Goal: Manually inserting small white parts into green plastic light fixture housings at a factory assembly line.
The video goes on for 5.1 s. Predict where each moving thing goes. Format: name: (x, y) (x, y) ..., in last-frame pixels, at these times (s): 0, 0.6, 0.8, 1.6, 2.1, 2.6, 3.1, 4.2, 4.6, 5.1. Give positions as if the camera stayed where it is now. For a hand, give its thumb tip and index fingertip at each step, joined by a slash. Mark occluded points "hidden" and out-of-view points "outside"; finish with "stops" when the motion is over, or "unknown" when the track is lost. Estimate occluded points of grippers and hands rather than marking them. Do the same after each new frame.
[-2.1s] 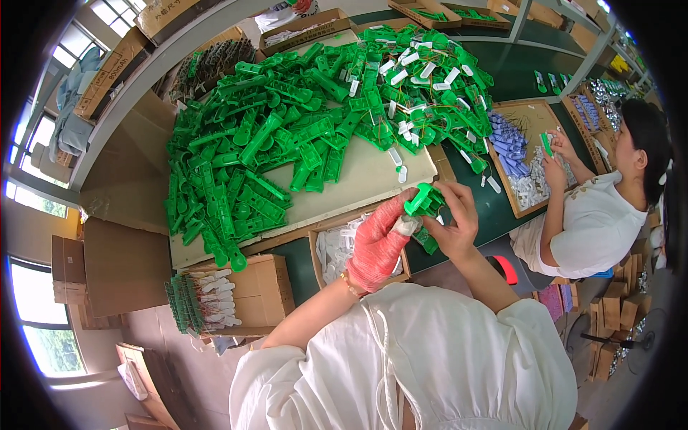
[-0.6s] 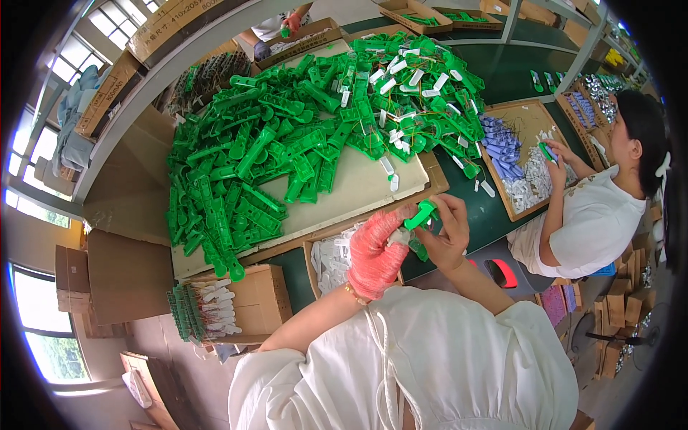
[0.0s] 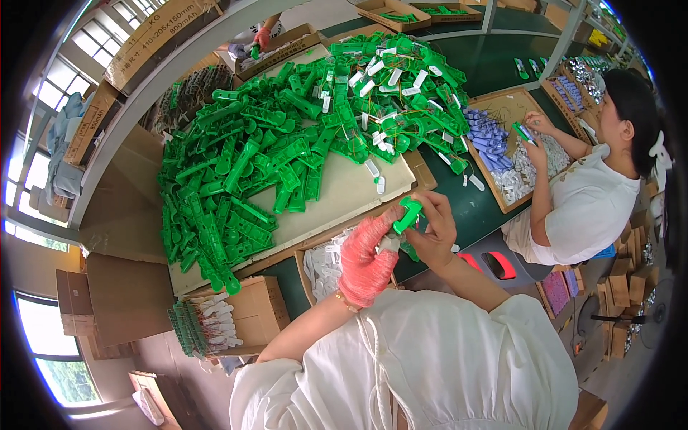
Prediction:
green plastic housing: (407, 216) (409, 215) (406, 212) (372, 200) (366, 211) (338, 214) (317, 242) (319, 252) (321, 257) (320, 262)
small white plastic part: hidden hidden hidden (365, 226) (366, 236) (346, 240) (338, 235) hidden hidden hidden
small circuit board with wired LED: hidden hidden hidden (382, 230) hidden hidden hidden (328, 270) (327, 279) (328, 284)
left hand: (391, 241)/(398, 206) (412, 248)/(409, 220) (409, 251)/(407, 220) (395, 241)/(379, 199) (381, 261)/(360, 210) (353, 252)/(327, 216) (335, 268)/(325, 243) (334, 287)/(321, 250) (329, 291)/(319, 258) (331, 298)/(319, 262)
right hand: (406, 224)/(416, 194) (400, 224)/(412, 196) (396, 220)/(408, 192) (393, 208)/(396, 182) (378, 249)/(377, 231) (342, 243)/(357, 240) (336, 240)/(347, 243) (329, 276)/(325, 260) (330, 280)/(328, 269) (332, 289)/(330, 274)

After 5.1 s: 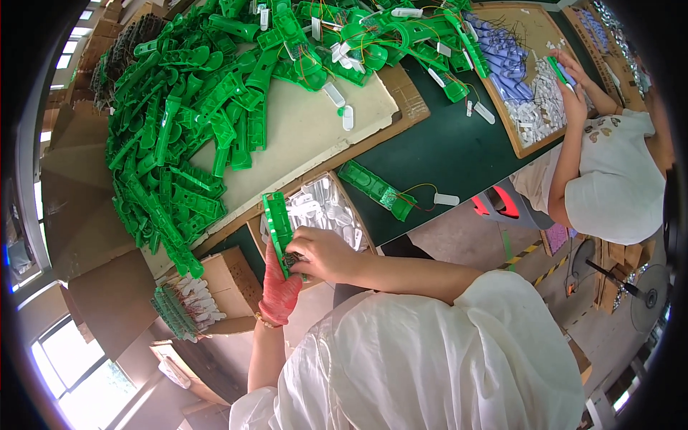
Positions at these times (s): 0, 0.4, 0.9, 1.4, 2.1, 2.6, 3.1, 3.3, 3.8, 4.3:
green plastic housing: (279, 231) (257, 228) (210, 295) (219, 300) stops
green plastic housing: (377, 190) (377, 190) (377, 190) (398, 182) (258, 253) (236, 271) (235, 253) (260, 230) (239, 222) (272, 217)
small white plastic part: hidden hidden hidden hidden (277, 284) (248, 294) (251, 279) (258, 270) (297, 229) hidden
small circuit board with wired LED: (291, 259) (292, 264) (291, 204) (291, 204) (291, 204) (291, 204) (291, 204) (291, 204) (291, 204) hidden
small circuit board with wired LED: hidden hidden hidden hidden hidden hidden hidden hidden (258, 242) (276, 243)
left hand: (298, 276)/(278, 230) (284, 263)/(259, 226) (222, 311)/(215, 298) (223, 300)/(207, 289) (297, 300)/(279, 242) (265, 276)/(244, 232) (272, 260)/(257, 227) (297, 246)/(272, 213) (270, 255)/(257, 221) (278, 256)/(264, 214)
right hand: (296, 268)/(291, 250) (303, 264)/(310, 257) (363, 195)/(359, 188) (396, 181)/(403, 165) (268, 270)/(273, 255) (241, 306)/(243, 309) (238, 298)/(244, 300) (259, 270)/(266, 270) (295, 237)/(299, 224) (278, 252)/(262, 240)

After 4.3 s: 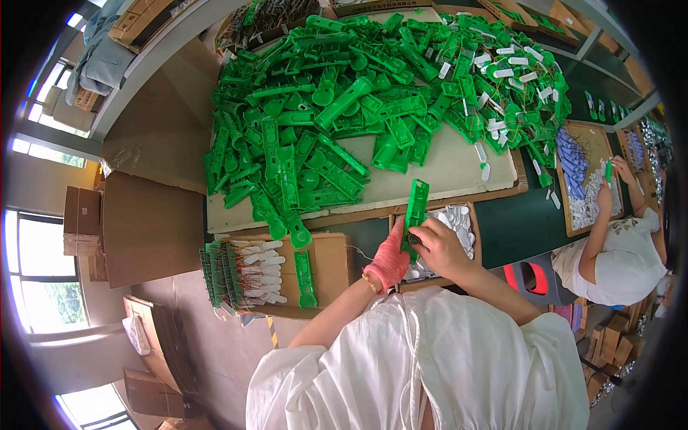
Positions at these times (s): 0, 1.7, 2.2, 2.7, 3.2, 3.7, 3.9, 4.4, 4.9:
green plastic housing: (415, 217) (436, 216) (437, 197) (430, 195) (436, 199) (364, 191) (323, 221) (306, 263) (306, 249)
small circuit board with wired LED: (414, 239) hidden hidden hidden hidden (428, 221) (452, 221) (469, 216) (480, 218)
left hand: (403, 252)/(405, 213) (418, 238)/(418, 220) (412, 223)/(412, 201) (412, 208)/(411, 190) (415, 210)/(417, 193) (371, 206)/(367, 189) (337, 234)/(334, 217) (300, 284)/(284, 263) (381, 175)/(360, 150)
right hand: (416, 245)/(414, 229) (416, 241)/(422, 229) (415, 222)/(422, 211) (412, 211)/(414, 200) (418, 211)/(417, 206) (425, 222)/(424, 211) (453, 224)/(451, 217) (465, 221)/(470, 209) (442, 228)/(448, 219)

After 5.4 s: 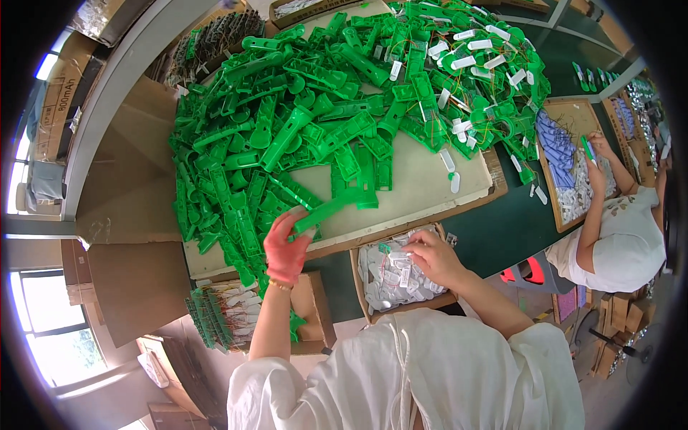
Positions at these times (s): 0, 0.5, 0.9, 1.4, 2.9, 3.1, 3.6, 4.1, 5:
green plastic housing: (326, 210) (335, 246) (341, 251) (354, 251) (308, 262) (313, 264) (351, 260) (340, 259) (368, 258)
small white plastic part: (410, 248) (366, 268) (354, 280) (373, 272) (310, 276) (313, 275) (351, 293) (346, 291) hidden
small circuit board with wired LED: (450, 240) (450, 240) (450, 240) (450, 240) (450, 240) (450, 240) (402, 282) (389, 283) (370, 292)
left hand: (315, 229)/(306, 211) (344, 271)/(302, 224) (357, 300)/(349, 248) (362, 300)/(365, 253) (327, 282)/(324, 266) (326, 282)/(329, 262) (383, 294)/(377, 272) (384, 288)/(372, 267) (348, 286)/(378, 253)
right hand: (413, 255)/(406, 248) (363, 277)/(356, 274) (357, 280)/(345, 276) (376, 272)/(368, 272) (435, 258)/(434, 254) (457, 235)/(466, 232) (414, 283)/(411, 273) (399, 294)/(399, 279) (384, 299)/(380, 287)

